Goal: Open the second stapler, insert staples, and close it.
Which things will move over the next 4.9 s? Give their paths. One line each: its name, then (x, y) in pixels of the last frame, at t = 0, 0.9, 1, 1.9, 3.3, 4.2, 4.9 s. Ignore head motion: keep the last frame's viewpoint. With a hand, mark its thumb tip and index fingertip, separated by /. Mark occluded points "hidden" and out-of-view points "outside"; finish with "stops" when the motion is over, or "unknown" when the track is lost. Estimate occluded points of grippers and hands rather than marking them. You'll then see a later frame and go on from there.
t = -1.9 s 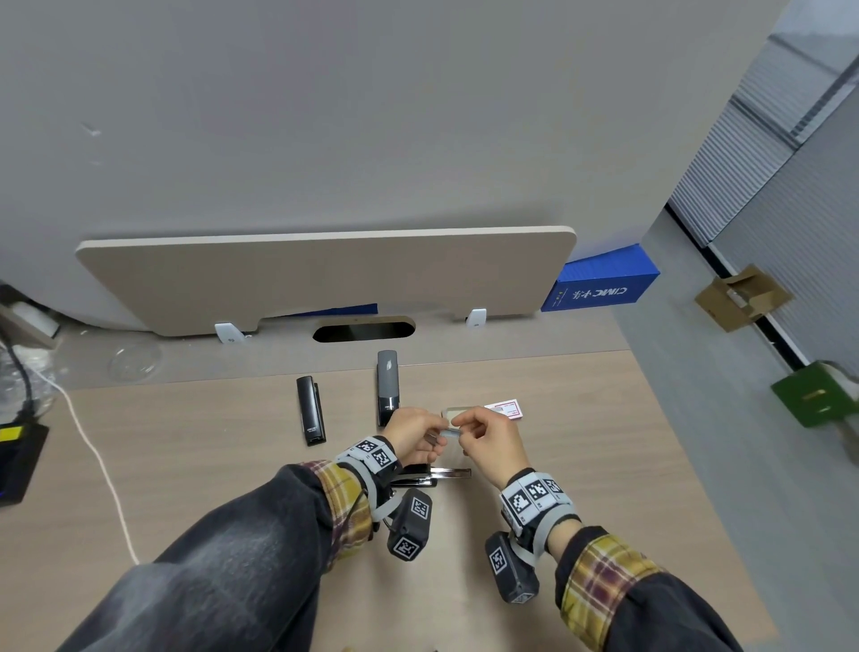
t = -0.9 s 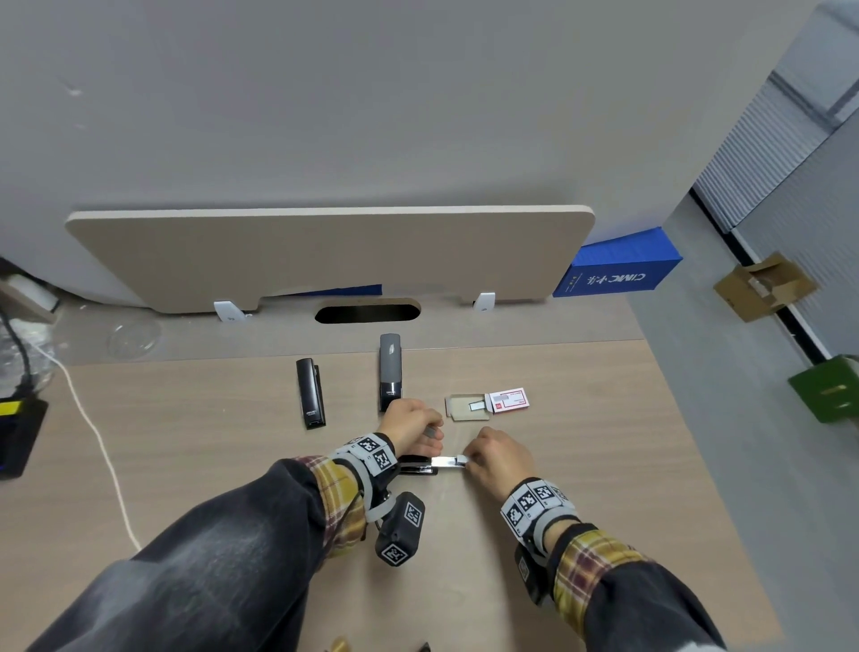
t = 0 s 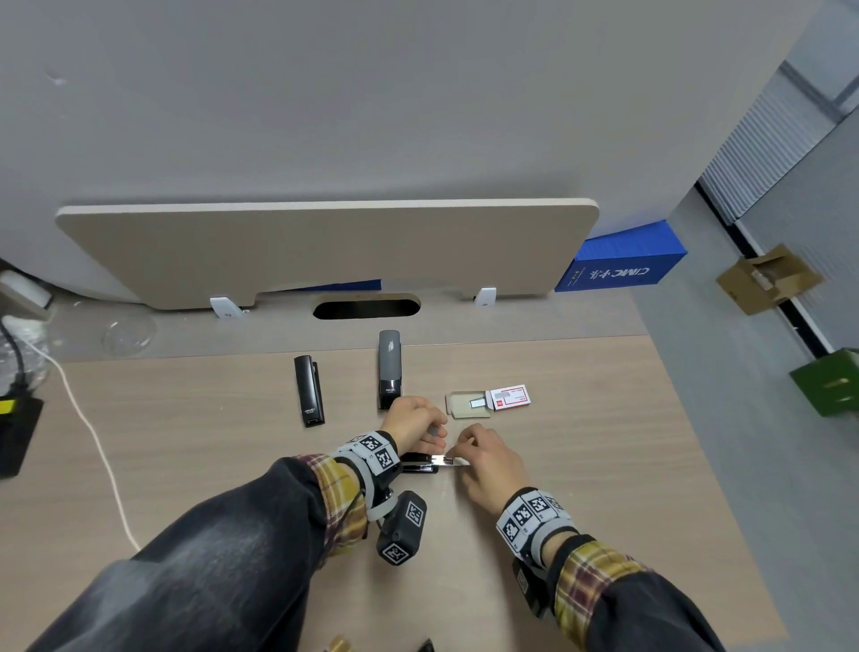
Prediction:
long black stapler: (424, 462) (424, 462) (424, 462) (412, 456) (413, 456) (415, 457) (407, 454)
left hand: (441, 422)/(445, 423) (439, 426)/(452, 420) (441, 426)/(453, 421) (403, 469)/(415, 455) (400, 466)/(416, 454) (403, 469)/(413, 455) (402, 466)/(397, 445)
right hand: (465, 471)/(450, 457) (445, 445)/(452, 436) (446, 435)/(454, 438) (445, 469)/(452, 468) (446, 465)/(456, 474) (488, 456)/(481, 460) (445, 475)/(427, 463)

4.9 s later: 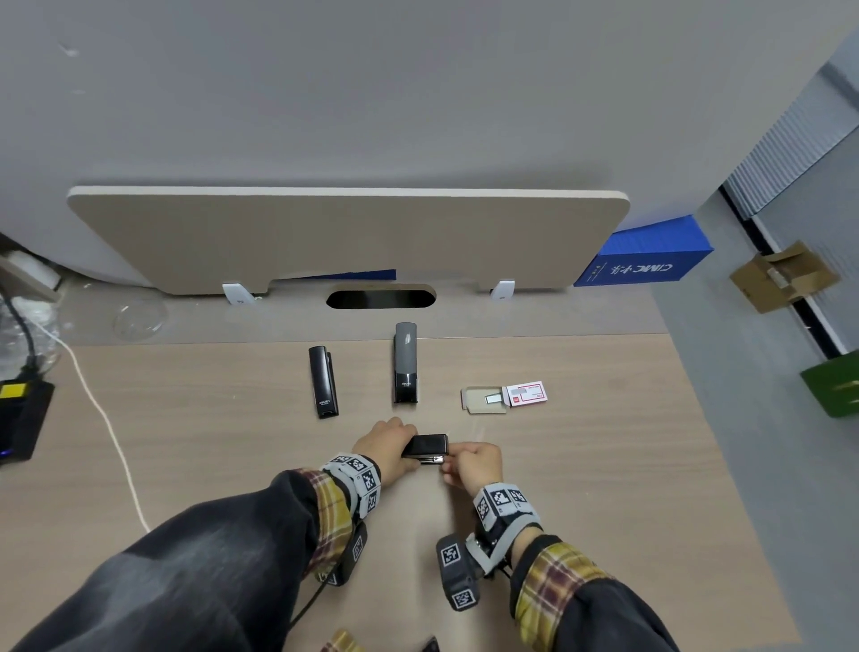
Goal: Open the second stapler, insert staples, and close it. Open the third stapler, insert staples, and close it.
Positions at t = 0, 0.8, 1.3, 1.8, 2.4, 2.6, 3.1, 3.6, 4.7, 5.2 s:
long black stapler: (423, 449) (354, 431) (364, 371) (378, 355) stops
short black stapler: (323, 380) (323, 380) (323, 380) (323, 380) (344, 435) (388, 453) (439, 461) (428, 457) (441, 464) (441, 464)
left hand: (418, 461)/(412, 439) (359, 433)/(345, 433) (371, 374)/(352, 371) (377, 348)/(362, 352) (322, 437)/(330, 426) (371, 465)/(373, 448) (427, 465)/(435, 448) (370, 449)/(384, 438) (461, 407)/(468, 403) (458, 407)/(474, 402)
right hand: (461, 472)/(444, 459) (435, 448)/(416, 454) (418, 384)/(418, 371) (412, 373)/(415, 361) (420, 411)/(413, 417) (406, 469)/(400, 451) (455, 480)/(463, 466) (475, 472)/(476, 464) (498, 410)/(496, 402) (488, 407)/(494, 404)

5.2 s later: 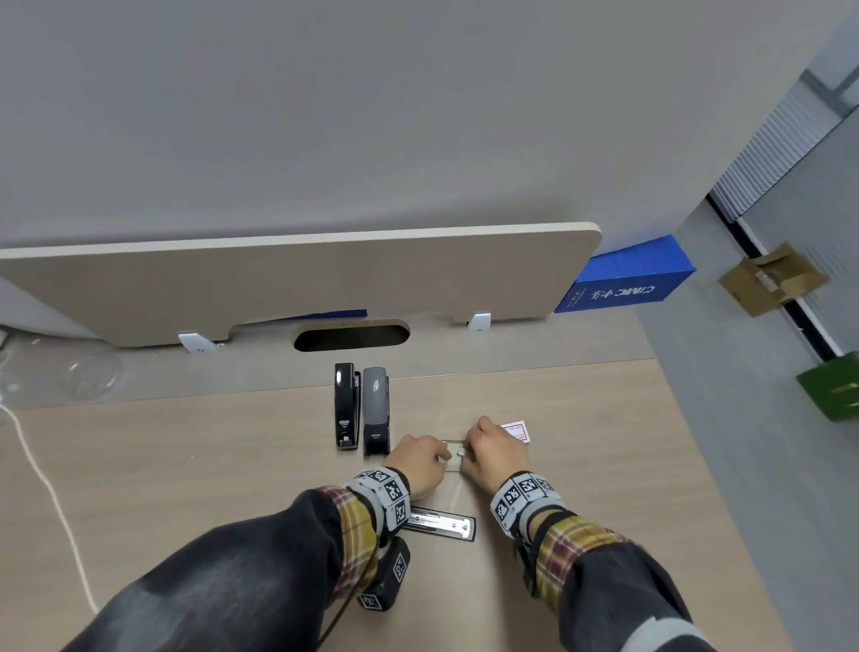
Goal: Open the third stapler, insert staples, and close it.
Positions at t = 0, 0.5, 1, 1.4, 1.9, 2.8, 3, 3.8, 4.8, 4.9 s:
short black stapler: (421, 520) (421, 520) (421, 520) (421, 520) (417, 516) (418, 520) (418, 522) (394, 521) (405, 519) (402, 519)
silver staple strip: (460, 452) (445, 452) (429, 484) (441, 503) (412, 507) (415, 514) (416, 514) (433, 517) (417, 522) (417, 522)
left hand: (432, 459)/(450, 450) (440, 439)/(446, 440) (410, 482)/(419, 483) (430, 502)/(437, 502) (396, 513)/(409, 507) (398, 514)/(410, 510) (400, 514)/(410, 511) (430, 507)/(426, 522) (410, 484)/(408, 506) (402, 478)/(402, 500)
right hand: (465, 455)/(472, 450) (446, 460)/(448, 452) (434, 498)/(431, 483) (444, 516)/(442, 508) (468, 525)/(465, 519) (459, 534)/(456, 525) (464, 539)/(459, 526) (440, 528)/(436, 514) (437, 527)/(442, 524) (437, 527)/(441, 521)

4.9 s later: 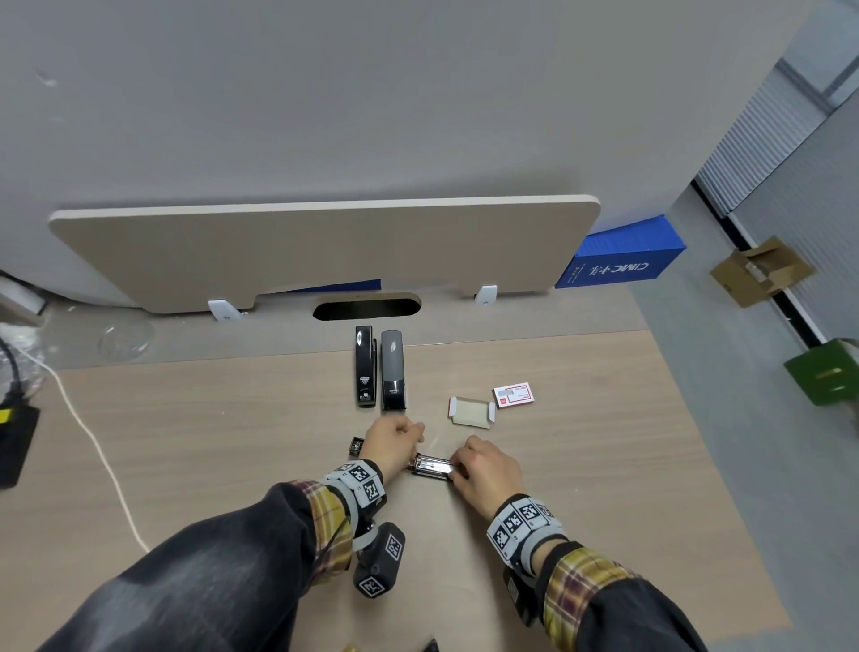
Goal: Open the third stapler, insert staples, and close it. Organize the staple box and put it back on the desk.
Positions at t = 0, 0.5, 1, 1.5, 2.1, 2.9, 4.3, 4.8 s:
short black stapler: (419, 464) (421, 457) (454, 459) (458, 461) (386, 456) (331, 384) (345, 370) (345, 370)
left hand: (420, 424)/(420, 443) (396, 445)/(388, 438) (443, 461)/(447, 444) (454, 469)/(443, 453) (385, 474)/(371, 458) (341, 379)/(321, 373) (333, 384)/(324, 383) (456, 420)/(454, 404)
right hand: (451, 468)/(455, 465) (461, 470)/(470, 467) (485, 472)/(479, 465) (509, 480)/(500, 475) (468, 447)/(462, 445) (394, 370)/(400, 351) (439, 384)/(443, 369) (516, 413)/(504, 391)

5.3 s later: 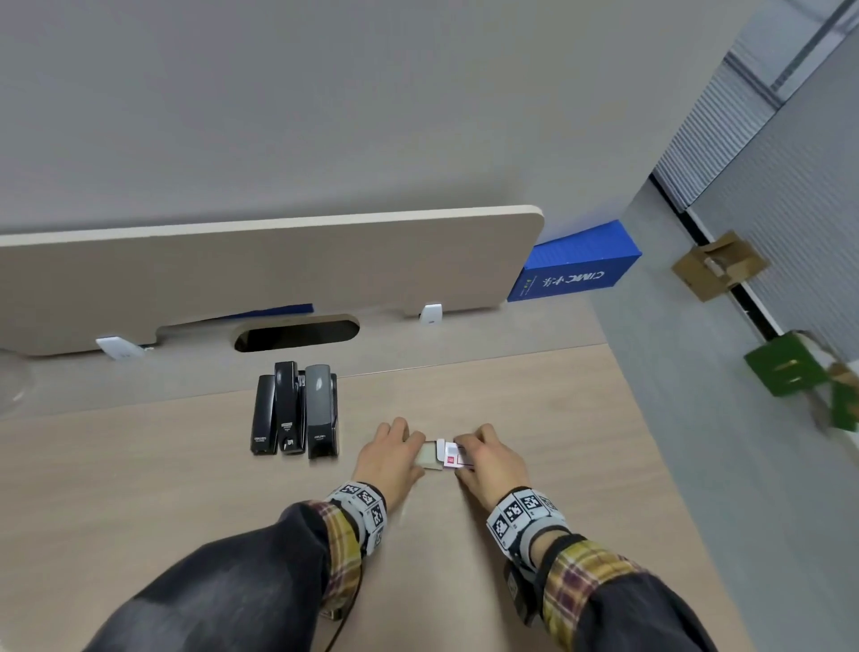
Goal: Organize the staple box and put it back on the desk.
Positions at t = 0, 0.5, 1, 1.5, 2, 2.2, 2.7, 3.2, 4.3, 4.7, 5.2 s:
red and white staple box sleeve: (458, 454) (453, 457) (463, 449) (457, 453) (453, 459) (463, 452) (460, 459) (461, 465) (450, 490) (450, 495) (452, 503)
cardboard staple box tray: (429, 456) (422, 459) (421, 452) (420, 452) (419, 462) (418, 463) (419, 462) (421, 463) (422, 488) (424, 493) (428, 501)
left hand: (423, 468)/(419, 440) (422, 468)/(419, 442) (413, 467)/(411, 443) (415, 471)/(410, 448) (434, 477)/(407, 462) (433, 474)/(406, 466) (433, 474)/(408, 466) (433, 477)/(409, 470) (430, 509)/(418, 480) (434, 513)/(423, 484) (443, 527)/(436, 488)
right hand: (458, 468)/(457, 447) (451, 474)/(448, 446) (459, 460)/(462, 440) (433, 463)/(440, 447) (429, 463)/(432, 457) (443, 461)/(435, 449) (439, 462)/(436, 461) (439, 469)/(437, 467) (457, 506)/(434, 476) (457, 515)/(436, 485) (457, 524)/(435, 494)

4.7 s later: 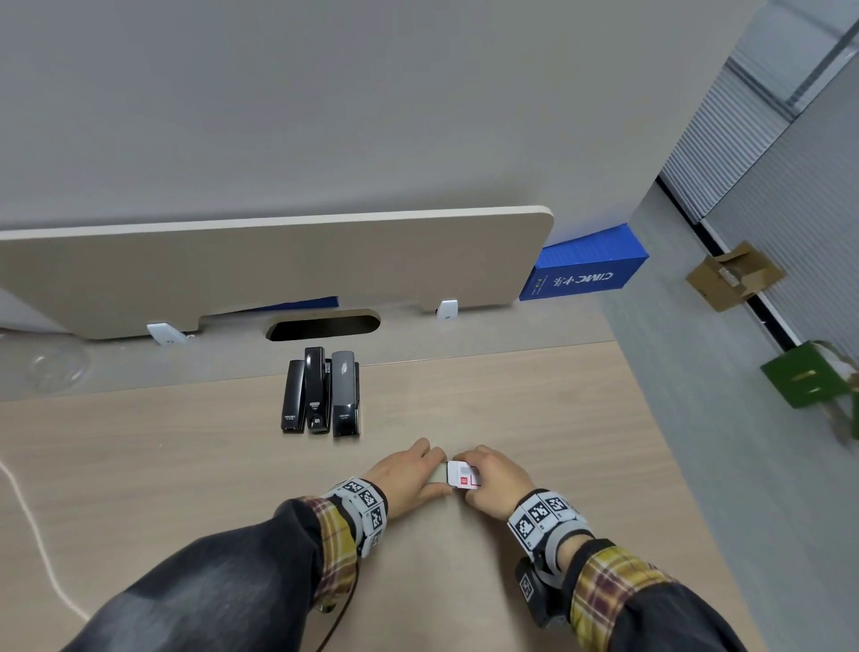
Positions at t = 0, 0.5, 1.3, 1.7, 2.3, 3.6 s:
red and white staple box sleeve: (463, 475) (466, 482) (453, 459) (443, 458) (442, 457) (431, 400)
left hand: (448, 487)/(438, 462) (457, 499)/(450, 466) (443, 449)/(446, 453) (440, 460)/(438, 445) (428, 451)/(432, 444) (399, 404)/(408, 398)
right hand: (470, 490)/(450, 464) (469, 497)/(450, 471) (452, 473)/(453, 464) (438, 473)/(435, 465) (444, 471)/(439, 465) (425, 411)/(444, 412)

